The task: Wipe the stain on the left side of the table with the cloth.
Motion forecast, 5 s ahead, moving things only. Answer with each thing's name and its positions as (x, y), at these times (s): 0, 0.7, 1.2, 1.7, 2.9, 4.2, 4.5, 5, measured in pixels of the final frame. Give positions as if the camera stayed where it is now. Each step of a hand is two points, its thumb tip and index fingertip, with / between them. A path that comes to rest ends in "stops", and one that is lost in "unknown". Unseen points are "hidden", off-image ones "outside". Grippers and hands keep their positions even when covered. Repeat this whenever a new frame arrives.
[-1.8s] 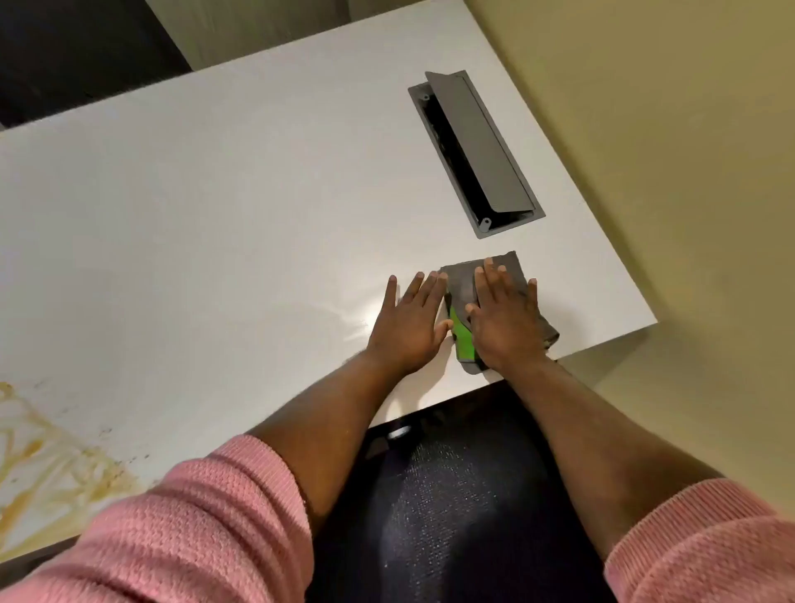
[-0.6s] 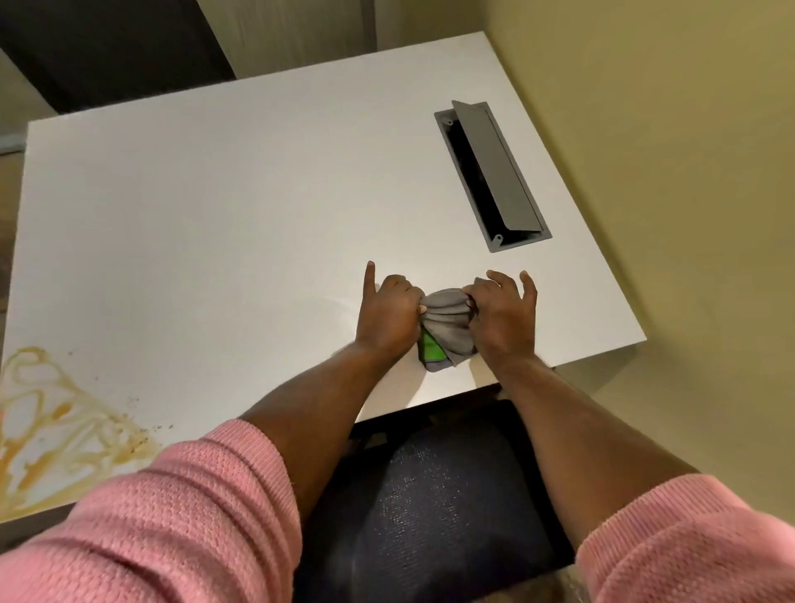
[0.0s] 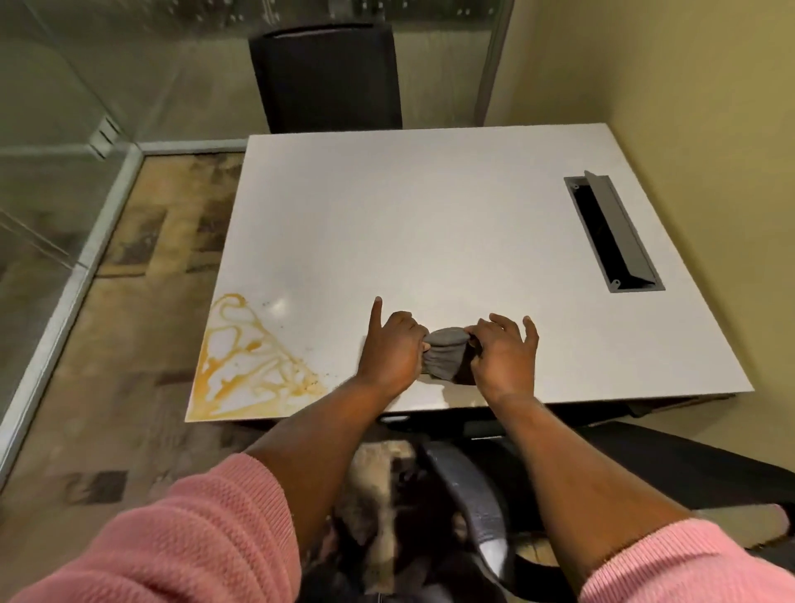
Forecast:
grey and green cloth: (447, 353) (313, 396) (313, 377) (317, 366) (308, 379) (279, 384) (277, 391) (236, 397)
left hand: (418, 344)/(421, 343) (286, 393)/(289, 388) (297, 366)/(297, 348) (302, 371)/(297, 350) (330, 377)/(320, 350) (297, 386)/(295, 357) (290, 399)/(292, 368) (257, 400)/(242, 373)
right hand: (486, 360)/(470, 337) (342, 397)/(331, 378) (320, 374)/(321, 349) (305, 376)/(313, 347) (341, 349)/(347, 324) (333, 350)/(339, 325) (324, 353)/(329, 327) (319, 349)/(327, 326)

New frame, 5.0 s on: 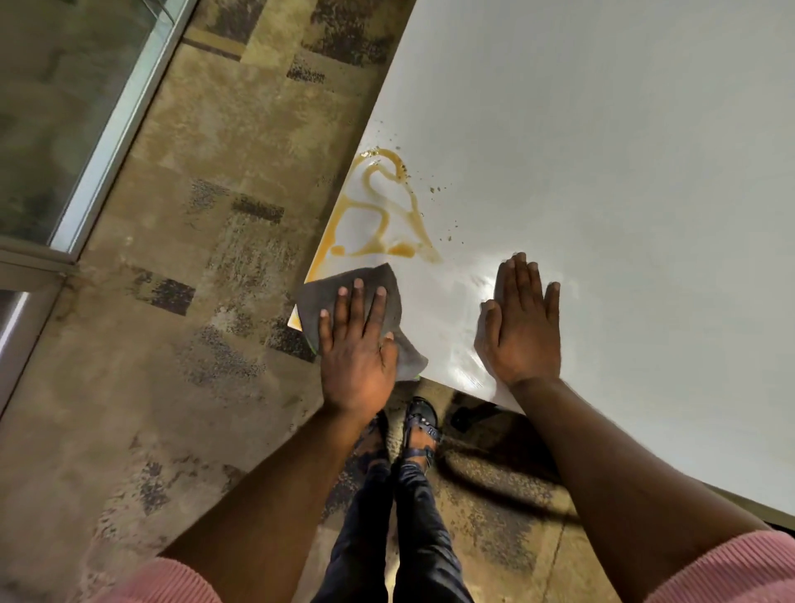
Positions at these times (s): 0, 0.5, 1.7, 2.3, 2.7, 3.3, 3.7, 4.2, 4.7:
grey and green cloth: (358, 321) (349, 328) (314, 314) (317, 309) (332, 285) (374, 182) (395, 131) (351, 235) (317, 294)
left hand: (384, 336)/(374, 289) (375, 330)/(330, 307) (332, 305)/(299, 277) (334, 316)/(314, 272) (339, 288)/(335, 246) (379, 171)/(373, 134) (397, 123)/(392, 87) (346, 226)/(340, 195) (347, 312)/(340, 269)
right hand: (496, 301)/(514, 264) (495, 305)/(514, 267) (487, 304)/(503, 265) (375, 330)/(386, 286) (378, 330)/(389, 286) (377, 329)/(391, 288) (377, 334)/(390, 290) (375, 334)/(388, 289) (359, 341)/(371, 318)

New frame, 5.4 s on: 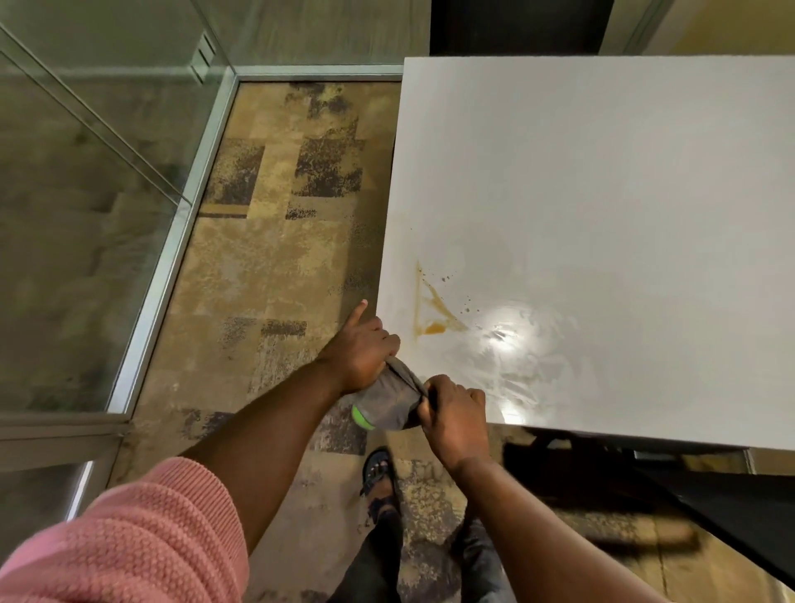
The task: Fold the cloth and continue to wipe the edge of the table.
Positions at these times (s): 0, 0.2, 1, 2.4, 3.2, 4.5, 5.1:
grey and green cloth: (389, 395) (412, 379) (471, 385) (469, 345) (462, 288) (452, 273) (444, 255)
left hand: (379, 354)/(385, 351) (396, 341)/(401, 332) (437, 417)/(435, 397) (413, 357)/(382, 329) (418, 361)/(400, 328) (408, 301)/(388, 277) (405, 302)/(386, 277)
right hand: (424, 400)/(425, 398) (451, 373)/(446, 368) (494, 428)/(483, 406) (442, 362)/(442, 326) (433, 298)/(443, 261) (422, 283)/(429, 250) (413, 259)/(423, 229)

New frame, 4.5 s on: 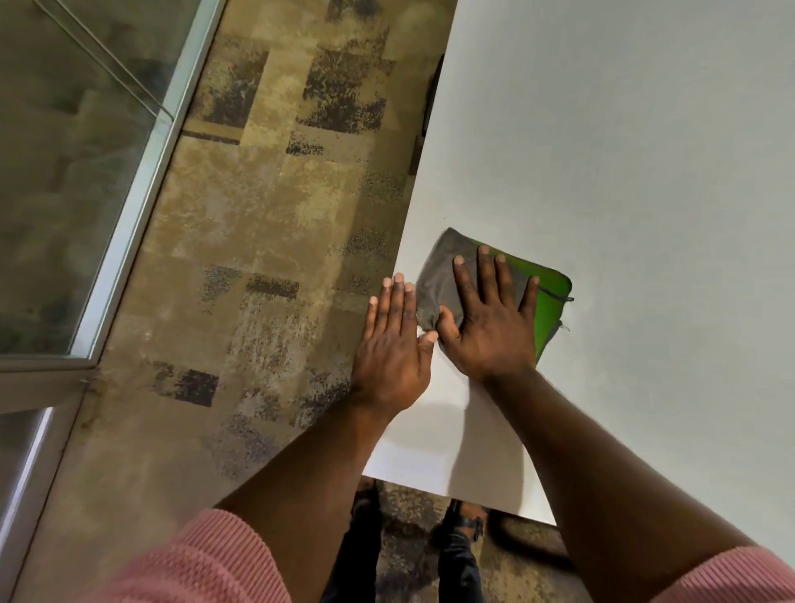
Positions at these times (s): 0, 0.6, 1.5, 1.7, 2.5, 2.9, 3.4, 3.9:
grey and green cloth: (493, 296) (487, 266) (450, 298) (448, 351) (446, 253) (448, 227) (418, 362) (417, 466)
left hand: (426, 329)/(402, 287) (422, 328)/(399, 286) (408, 329)/(388, 285) (424, 346)/(416, 300) (470, 242)/(448, 215) (450, 203)/(427, 172) (408, 344)/(376, 316) (398, 452)/(362, 434)
right hand: (448, 303)/(466, 255) (441, 266)/(462, 221) (400, 315)/(412, 265) (402, 368)/(411, 314) (515, 365)/(525, 322) stops

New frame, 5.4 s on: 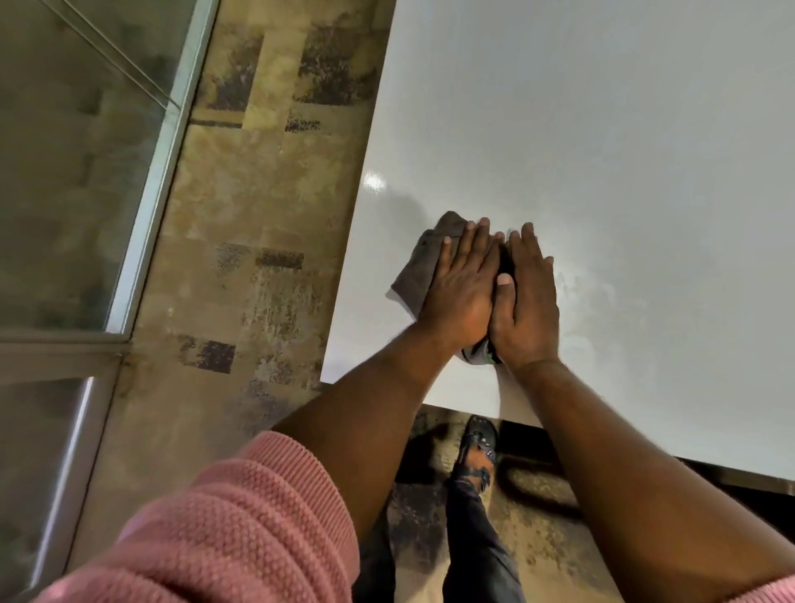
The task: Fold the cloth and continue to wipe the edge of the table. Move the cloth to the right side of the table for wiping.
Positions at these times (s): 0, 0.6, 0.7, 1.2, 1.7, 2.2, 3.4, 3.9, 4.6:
grey and green cloth: (455, 283) (471, 281) (499, 287) (476, 385) (483, 403) (462, 402) outside outside outside
left hand: (500, 275)/(495, 234) (390, 280)/(376, 245) (391, 280)/(377, 244) (421, 330)/(425, 286) (466, 364)/(499, 343) (458, 355)/(458, 348) outside outside outside
right hand: (508, 277)/(516, 239) (440, 289)/(465, 243) (466, 291)/(497, 250) (439, 404)/(463, 358) (502, 421)/(535, 397) (506, 421)/(507, 408) outside outside outside

